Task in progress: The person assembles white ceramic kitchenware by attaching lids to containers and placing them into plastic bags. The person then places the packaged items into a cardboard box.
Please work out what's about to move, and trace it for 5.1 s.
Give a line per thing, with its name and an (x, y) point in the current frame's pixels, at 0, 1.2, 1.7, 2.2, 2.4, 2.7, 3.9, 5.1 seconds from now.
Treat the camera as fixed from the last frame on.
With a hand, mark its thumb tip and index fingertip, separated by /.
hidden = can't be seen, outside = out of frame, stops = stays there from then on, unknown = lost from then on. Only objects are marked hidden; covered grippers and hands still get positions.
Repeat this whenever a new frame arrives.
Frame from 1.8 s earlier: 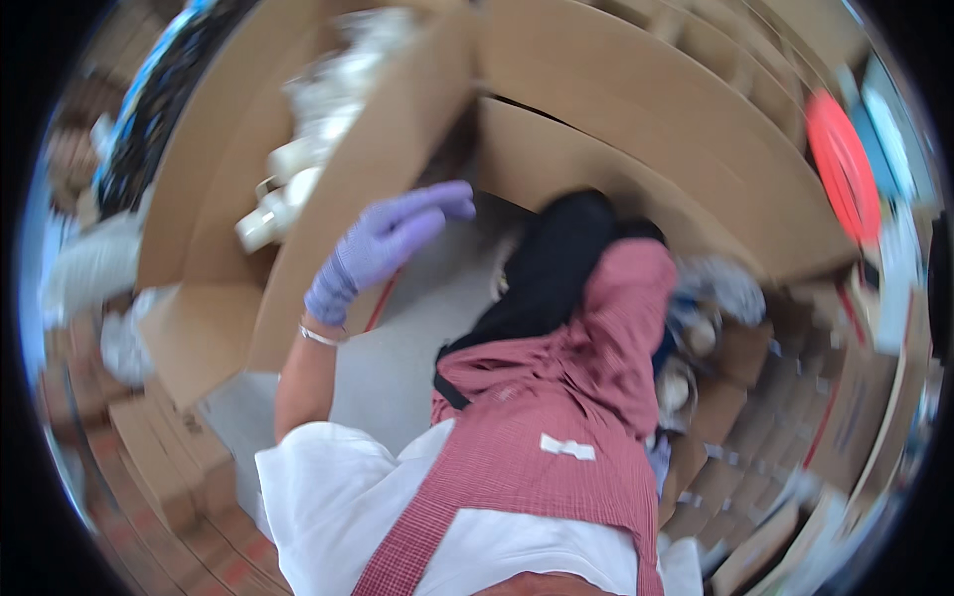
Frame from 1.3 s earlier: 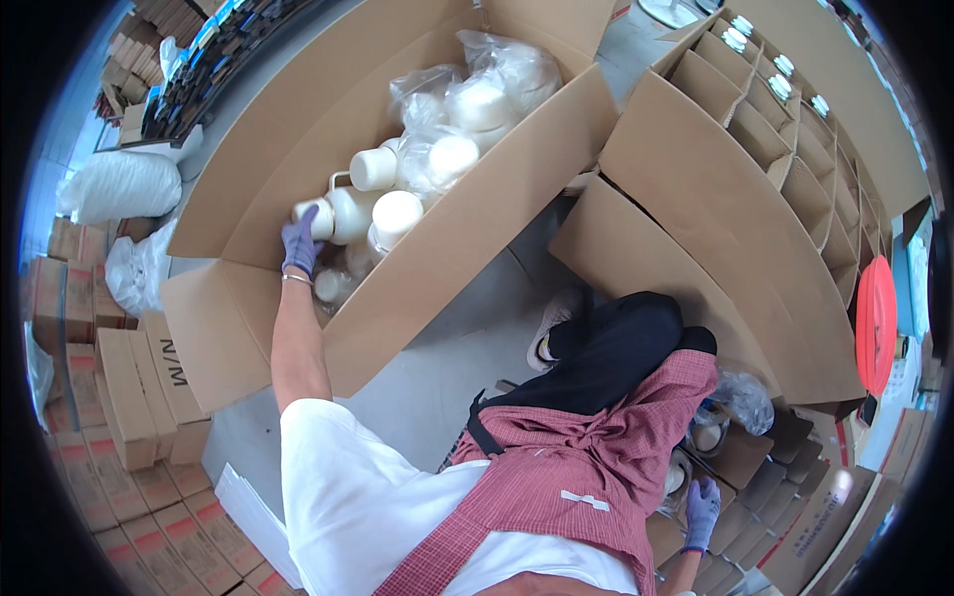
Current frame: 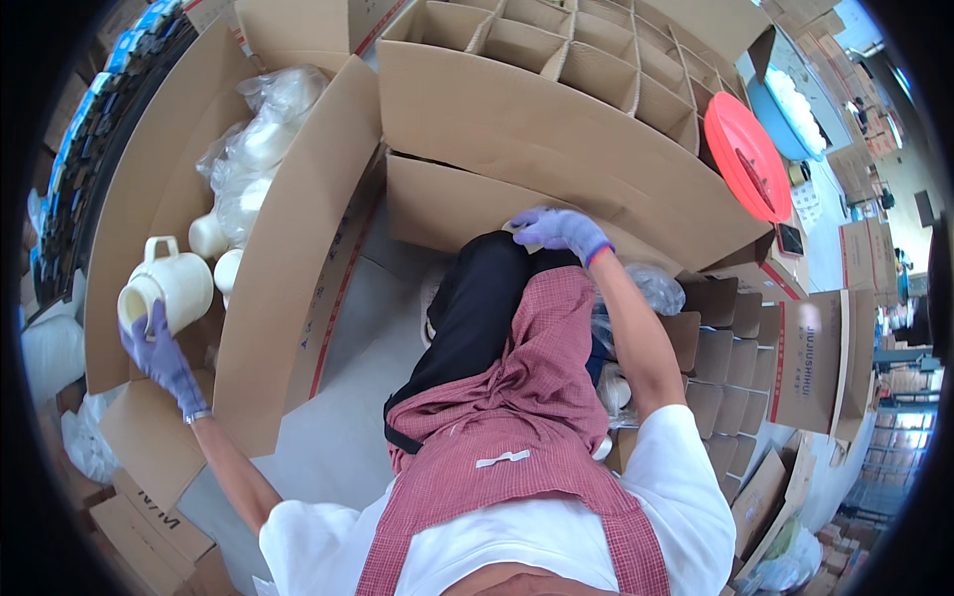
white thermos jug body: (176, 289) (522, 337) (545, 344) (554, 341) (603, 325) (603, 325) (603, 325) (559, 338)
white cup-shaped lid: (140, 305) (750, 129) (746, 144) stops
white round base with black plug: hidden (538, 283) (544, 295) (532, 296) (556, 280) (561, 186) (647, 78) (647, 78)
silver glass flask liner: outside outside outside outside outside outside outside (566, 311)
left hand: (155, 304)/(146, 307) (434, 308)/(439, 290) (472, 296)/(509, 299) (522, 308)/(532, 260) (557, 308)/(566, 242) (552, 229)/(559, 200) (531, 56)/(512, 28) (483, 354)/(490, 295)
right hand: (516, 237)/(516, 228) (744, 152)/(743, 139) (579, 319)/(573, 311) (560, 318)/(564, 269) (557, 293)/(587, 225) (585, 228)/(609, 163) outside (579, 367)/(560, 251)

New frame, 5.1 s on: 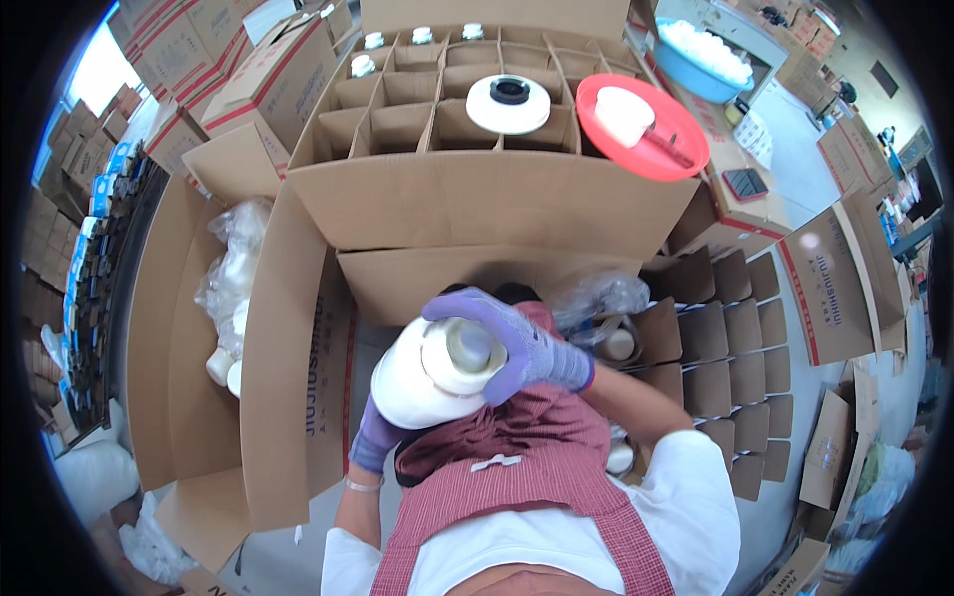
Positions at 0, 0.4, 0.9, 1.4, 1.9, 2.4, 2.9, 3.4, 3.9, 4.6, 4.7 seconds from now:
white thermos jug body: (425, 375) (436, 342) (468, 369) (468, 379) (468, 379) (485, 400) (485, 412) (518, 424) (520, 386) (496, 373) (479, 407)
white round base with black plug: (508, 103) (508, 103) (508, 103) (419, 156) (468, 334) (487, 374) (487, 381) (572, 413) (571, 378) hidden hidden
silver glass flask liner: (468, 349) (468, 294) (473, 347) (462, 356) hidden hidden hidden hidden hidden hidden hidden
left hand: (443, 403)/(431, 352) (469, 375)/(449, 331) (473, 356)/(462, 338) (376, 214)/(418, 187) (454, 372)/(473, 332) (492, 410)/(492, 355) (479, 384)/(496, 349) (479, 405)/(483, 395) (469, 379)/(490, 356) (434, 355)/(444, 340) (413, 376)/(426, 363)
right hand: (479, 394)/(440, 301) (445, 333)/(445, 236) (532, 315)/(526, 290) (443, 183)/(415, 142) (517, 275)/(509, 274) (467, 350)/(449, 339) (487, 367)/(485, 337) (559, 405)/(551, 369) (557, 316)/(532, 314) (522, 334)/(515, 303) (524, 338)/(516, 298)

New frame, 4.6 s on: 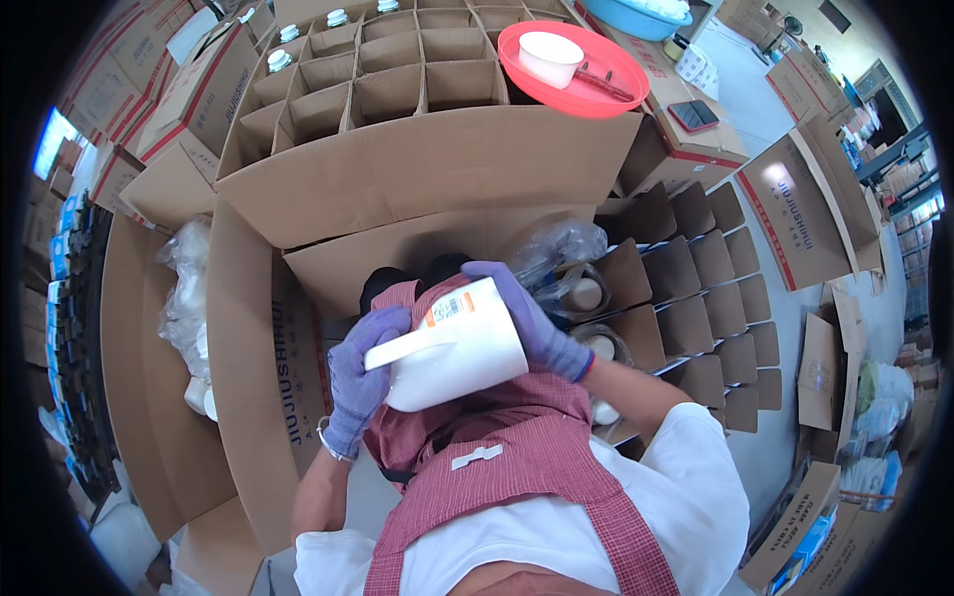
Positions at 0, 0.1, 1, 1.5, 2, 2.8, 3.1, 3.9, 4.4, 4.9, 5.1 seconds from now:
white thermos jug body: (452, 347) (442, 386) (218, 297) (364, 280) (361, 212) (348, 220) (321, 204) (376, 339) (373, 351) (387, 338) (399, 320)
white cup-shaped lid: (549, 58) (549, 58) (549, 58) (555, 54) (447, 281) (449, 294) (430, 267) (354, 405) (369, 403) (386, 402) (394, 401)
white round base with black plug: hidden hidden (192, 224) (352, 208) hidden hidden hidden (390, 299) (408, 326) (424, 298) (408, 256)
red pronged wrench: (604, 83) (604, 83) (604, 83) (604, 83) (604, 83) (604, 83) (604, 83) (593, 30) (439, 319) (432, 275) (458, 217)
left hand: (392, 337)/(400, 320) (376, 363)/(387, 348) (201, 351)/(204, 325) (330, 309)/(346, 289) (381, 279)/(393, 251) (400, 291)/(373, 269) (392, 265)/(379, 245) (334, 324)/(350, 325) (360, 310)/(375, 319) (332, 315)/(344, 312) (347, 324)/(361, 316)
right hand: (481, 301)/(469, 270) (483, 304)/(469, 265) (389, 496)/(360, 492) (547, 67)/(567, 45) (438, 302)/(440, 240) (468, 263)/(435, 252) (446, 277)/(432, 256) (591, 8)/(571, 4) (440, 325)/(412, 339) (437, 283)/(414, 270) (467, 225)/(442, 207)

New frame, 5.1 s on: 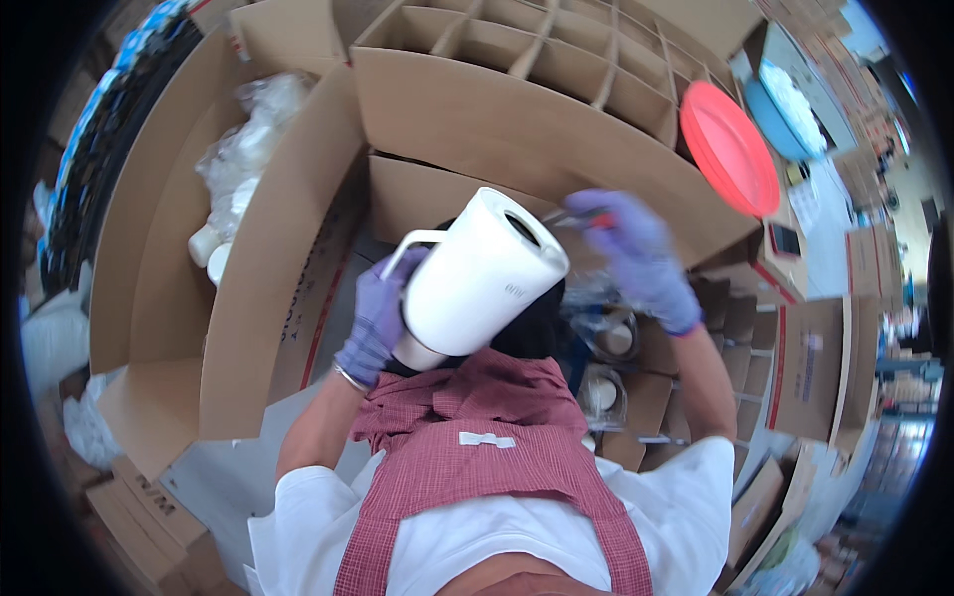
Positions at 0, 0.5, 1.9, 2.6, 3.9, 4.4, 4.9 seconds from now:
white thermos jug body: (474, 280) (501, 326) (501, 326) (494, 296) (570, 498) hidden hidden
white cup-shaped lid: (419, 352) hidden hidden (489, 384) hidden hidden hidden
white round base with black plug: (522, 228) (513, 276) (513, 276) hidden hidden hidden hidden
red pronged wrench: (589, 221) hidden (741, 177) stops
clear plastic bag: hidden hidden (505, 191) (462, 276) (568, 497) hidden hidden
left hand: (415, 256)/(431, 255) (255, 200)/(250, 186) (440, 195)/(444, 174) (439, 311)/(441, 280) (465, 312)/(485, 298) (234, 176)/(214, 171) (277, 205)/(254, 173)
right hand: (592, 233)/(581, 204) (759, 152)/(759, 137) (562, 219)/(572, 191) (508, 429)/(548, 380) (569, 513)/(594, 489) (607, 375)/(615, 349) (589, 378)/(595, 353)

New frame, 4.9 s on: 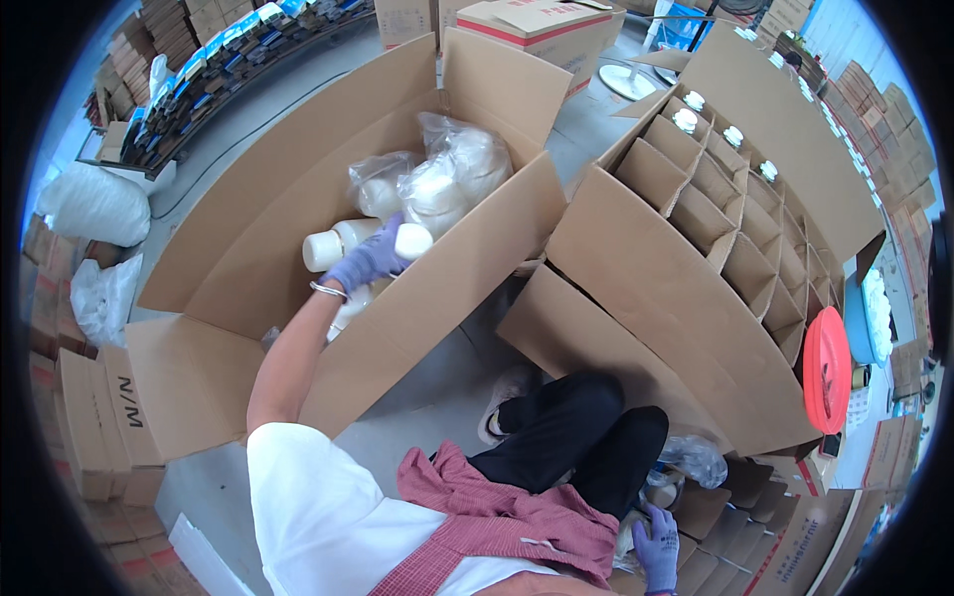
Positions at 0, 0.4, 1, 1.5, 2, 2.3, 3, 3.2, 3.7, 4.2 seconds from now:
white cup-shaped lid: (413, 240) (395, 149) (834, 352) stops
white thermos jug body: (394, 267) (394, 267) (395, 231) (685, 419) (606, 488) (613, 491) (597, 488) (597, 488) (597, 488) (608, 473)
white round base with black plug: hidden hidden hidden (735, 359) (640, 453) (652, 452) (636, 452) (651, 441) (690, 407) (823, 262)
left hand: (421, 256)/(404, 208) (405, 171)/(383, 117) (408, 244)/(391, 235) (554, 473)/(571, 454) (569, 410)/(598, 423) (641, 420)/(657, 409) (584, 416)/(601, 400) (616, 468)/(656, 423) (654, 454)/(688, 422) (639, 449)/(653, 432)
right hand: (637, 523)/(650, 504) (632, 430)/(650, 394) (832, 373)/(849, 357) (733, 416)/(743, 377) (648, 485)/(651, 471) (631, 477)/(648, 468) (669, 472)/(678, 451) (640, 468)/(673, 424) (697, 383)/(688, 356) (821, 254)/(825, 250)

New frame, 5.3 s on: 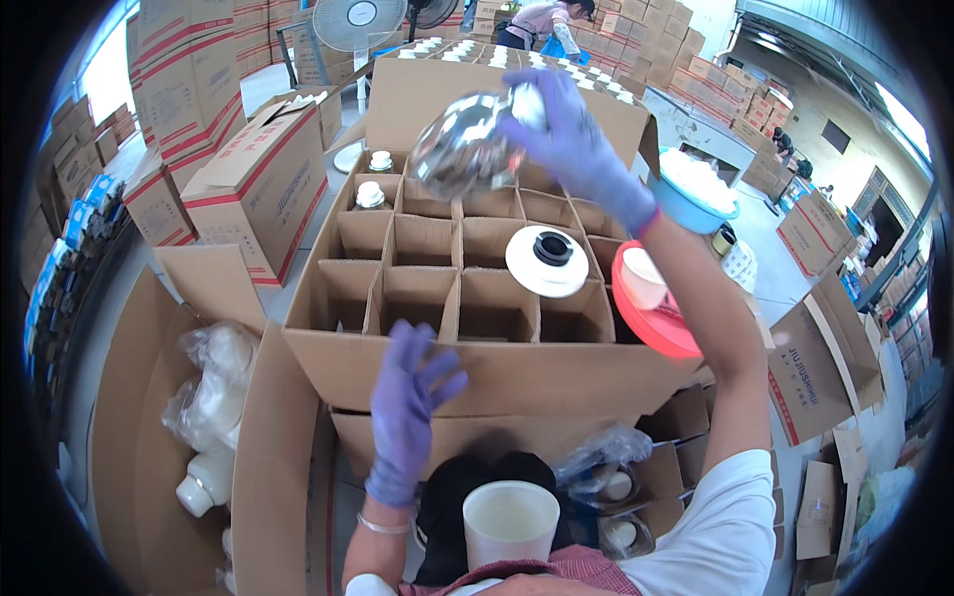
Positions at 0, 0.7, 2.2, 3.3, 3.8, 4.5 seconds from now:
white thermos jug body: (510, 529) (483, 576) (491, 531) (521, 577) stops
white round base with black plug: (547, 259) (547, 259) (547, 259) (517, 433) (517, 454) (519, 553)
silver glass flask liner: (470, 143) (420, 548) hidden (521, 568) (521, 568) hidden
left hand: (400, 374)/(427, 339) (410, 549)/(393, 508) (439, 504)/(449, 481) (535, 480)/(523, 426) (517, 507)/(528, 463) (499, 583)/(521, 553)
right hand: (500, 135)/(514, 89) (534, 587)/(531, 563) (564, 554)/(566, 523) (545, 411)/(502, 426) (539, 470)/(506, 433) (539, 485)/(522, 477)

